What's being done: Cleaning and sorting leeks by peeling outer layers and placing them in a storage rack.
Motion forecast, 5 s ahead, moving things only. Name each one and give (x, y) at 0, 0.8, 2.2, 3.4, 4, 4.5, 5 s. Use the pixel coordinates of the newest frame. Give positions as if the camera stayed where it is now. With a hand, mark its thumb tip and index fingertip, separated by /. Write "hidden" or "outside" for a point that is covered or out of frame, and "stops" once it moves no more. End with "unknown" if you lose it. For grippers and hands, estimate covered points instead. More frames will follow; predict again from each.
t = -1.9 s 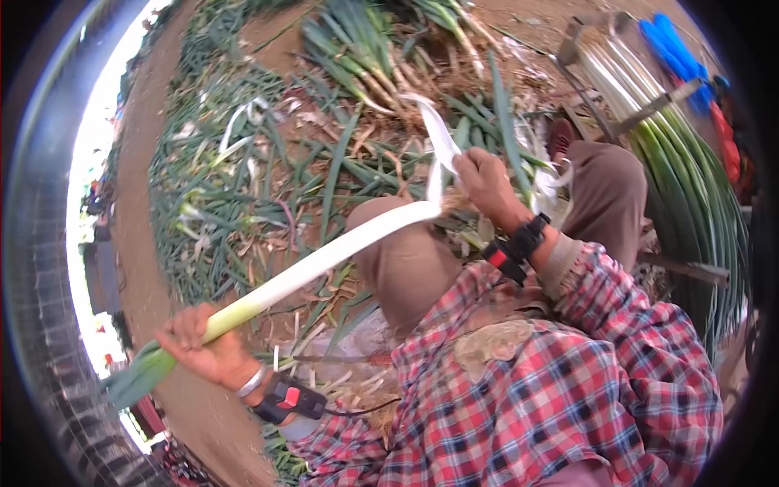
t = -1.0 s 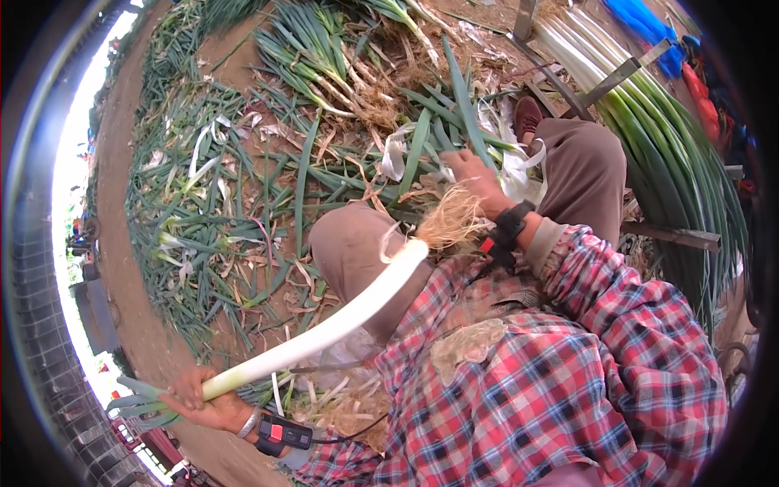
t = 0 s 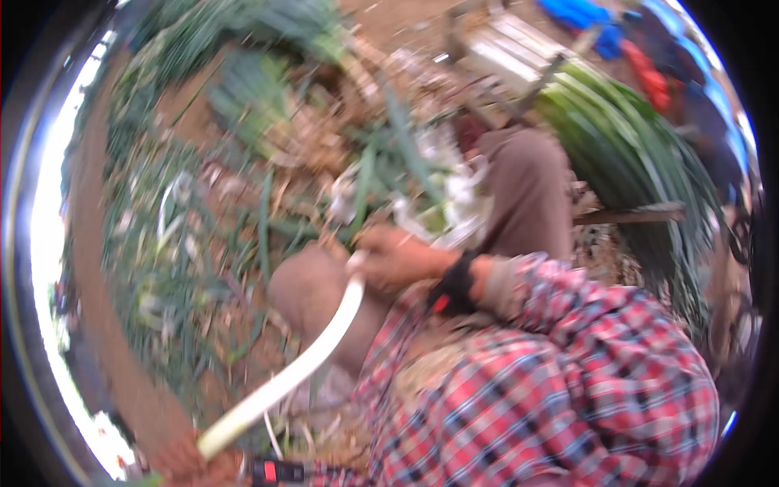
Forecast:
thick leek: (262, 399) (163, 217) (611, 71) (599, 55) (635, 72) (618, 72) (594, 89)
right hand: (358, 264)/(366, 258) (447, 118)/(440, 98) (649, 107)/(637, 80) (665, 105)/(663, 83) (689, 137)/(692, 121) (649, 101)/(654, 92) (616, 104)/(625, 102)

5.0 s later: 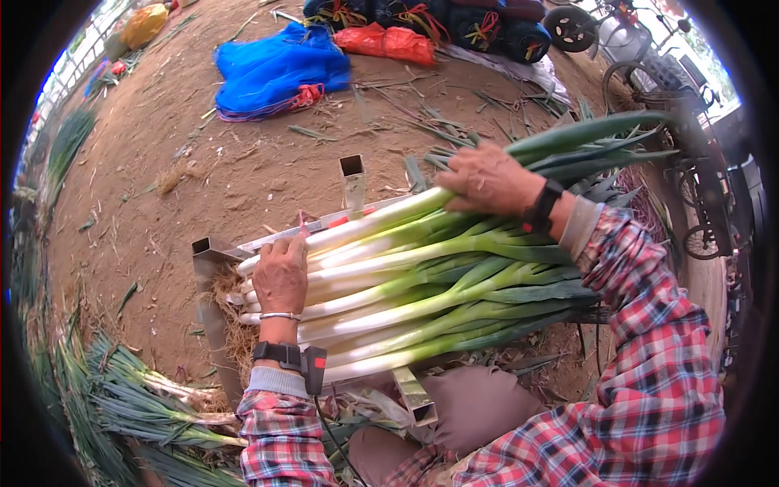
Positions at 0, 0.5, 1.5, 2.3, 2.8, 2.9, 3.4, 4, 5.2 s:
thick leek: (408, 209) (429, 200) (396, 214) (395, 211) (393, 210) (385, 210) (385, 210) hidden hidden
slender leek: (195, 416) (195, 416) (195, 416) (195, 416) (195, 416) (195, 416) (195, 416) (195, 393) outside
left hand: (302, 249)/(301, 238) (298, 251)/(293, 241) (308, 264)/(291, 241) (317, 267)/(298, 235) (312, 318)/(291, 288) (315, 382)/(298, 358) outside outside outside
right hand: (451, 206)/(454, 184) (473, 200)/(470, 164) (436, 230)/(422, 191) (444, 235)/(425, 193) (447, 232)/(426, 189) (444, 231)/(423, 188) (360, 450)/(325, 433) (254, 392)/(250, 375) outside

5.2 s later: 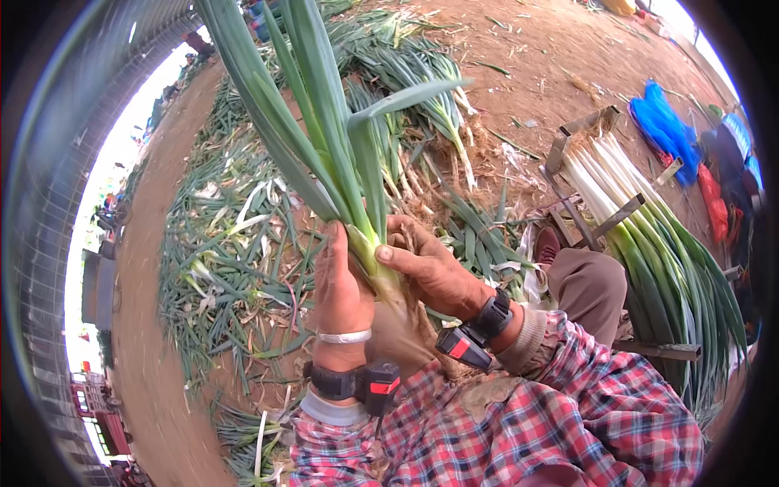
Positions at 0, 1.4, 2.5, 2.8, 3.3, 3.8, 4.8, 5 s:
slender leek: (363, 237) (235, 277) (341, 255) (352, 222) (375, 221) (471, 157) (442, 132) (378, 151)
outer leek leaf: hidden hidden (306, 274) (328, 258) (331, 248) (300, 295) hidden hidden
left hand: (326, 232)/(340, 212) (179, 267)/(185, 264) (329, 284)/(333, 273) (346, 275)/(354, 263) (351, 258)/(362, 241) (281, 311)/(290, 312) (407, 279)/(403, 264) (414, 262)/(397, 249)
right hand: (379, 249)/(369, 238) (502, 326)/(492, 302) (366, 318)/(367, 292) (332, 272)/(343, 251) (342, 249)/(337, 235) (470, 91)/(444, 94) (426, 149)/(401, 131) (381, 191)/(390, 187)

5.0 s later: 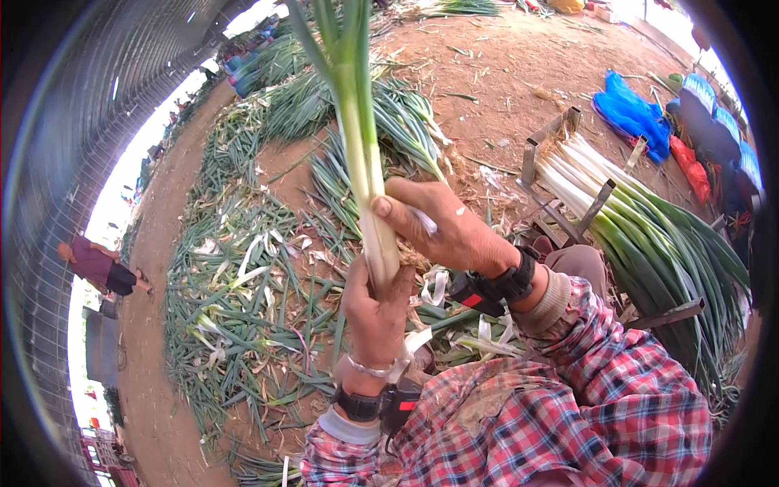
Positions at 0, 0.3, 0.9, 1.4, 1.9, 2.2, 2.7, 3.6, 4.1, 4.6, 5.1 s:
slender leek: (368, 183) (345, 201) (340, 284) (285, 330) (272, 320) (244, 319) (268, 337) (236, 349) (239, 351) (284, 348) (241, 385)
left hand: (412, 271)/(397, 264) (407, 281)/(391, 277) (403, 352)/(379, 319) (230, 283)/(249, 266) (204, 282)/(218, 275) (169, 288)/(180, 278) (204, 290)/(215, 289) (162, 334)/(169, 330) (168, 329)/(175, 325) (214, 354)/(225, 363) (184, 376)/(193, 377)
right hand: (377, 208)/(383, 207) (402, 219)/(413, 228) (374, 327)/(385, 318) (409, 325)/(417, 352) (524, 322)/(533, 341) (469, 364)/(452, 304) (418, 388)/(408, 393) (401, 364)/(413, 375) (427, 354)/(420, 327) (380, 327)/(390, 293) (488, 403)/(473, 394)

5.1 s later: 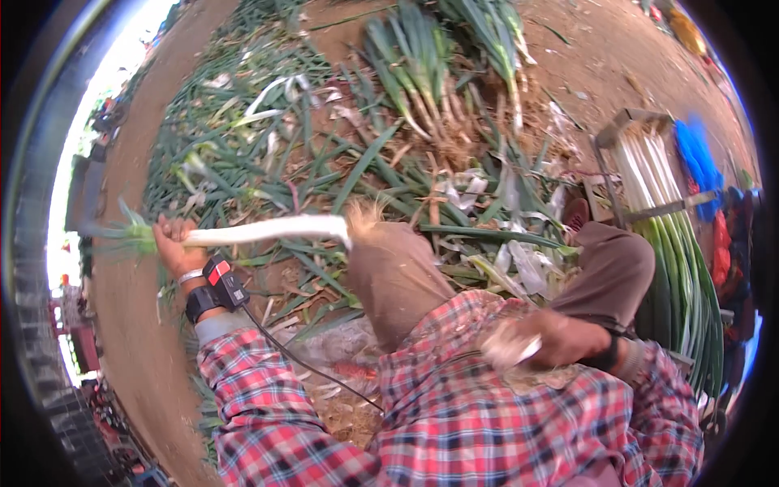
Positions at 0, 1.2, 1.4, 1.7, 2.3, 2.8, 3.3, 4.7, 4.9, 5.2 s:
slender leek: (225, 236) (200, 439) hidden hidden hidden hidden hidden hidden hidden hidden
long leafy leek: (511, 80) (511, 80) (511, 80) (511, 80) (502, 62) (481, 57) (479, 135) (423, 179) (440, 156) (405, 176)
outer leek leaf: hidden hidden hidden hidden hidden hidden hidden (345, 134) (403, 123) (370, 271)
left hand: (160, 216)/(171, 219) (183, 419)/(183, 410) (218, 360)/(220, 353) (277, 237)/(284, 236) (389, 170)/(393, 175) (438, 76)/(452, 82) (422, 147)/(436, 138) (360, 147)/(361, 120) (384, 168)/(390, 135) (365, 161)/(386, 132)
right hand: (511, 351)/(499, 335) (460, 250)/(459, 242) (479, 198)/(483, 195) (522, 160)/(520, 170) (502, 119)/(505, 129) (489, 224)/(496, 215) (439, 202)/(420, 147) (416, 237)/(418, 204) (434, 231)/(434, 214) (437, 277)/(440, 255)

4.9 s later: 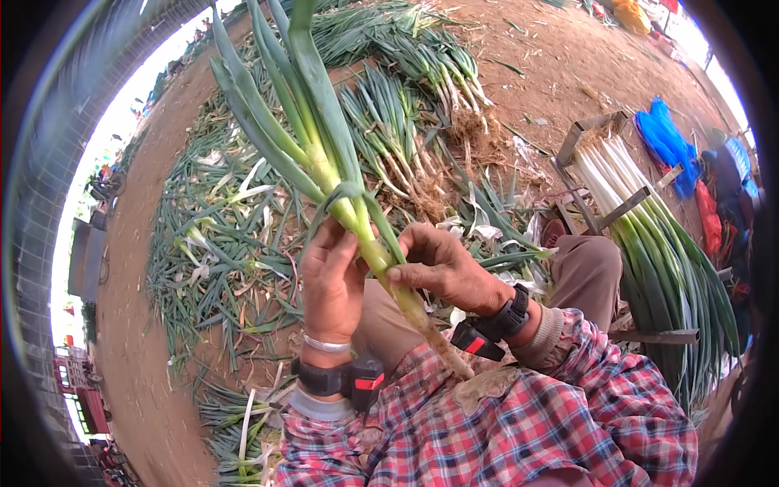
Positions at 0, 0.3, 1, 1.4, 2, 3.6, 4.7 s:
long leafy leek: (351, 217) (347, 231) (272, 237) (211, 263) (235, 264) (199, 289) (614, 209)
outer leek leaf: (353, 192) (344, 317) (388, 278) (497, 308) hidden hidden hidden
left hand: (343, 231)/(345, 204) (328, 229)/(343, 202) (218, 211)/(237, 200) (139, 246)/(156, 231) (130, 237)/(163, 205) (120, 280)/(134, 265) (611, 177)/(606, 182)
right hand: (393, 276)/(392, 263) (401, 313)/(400, 295) (479, 314)/(470, 310) (545, 319)/(535, 300) (407, 303)/(406, 286) (499, 304)/(495, 300) (659, 161)/(664, 164)

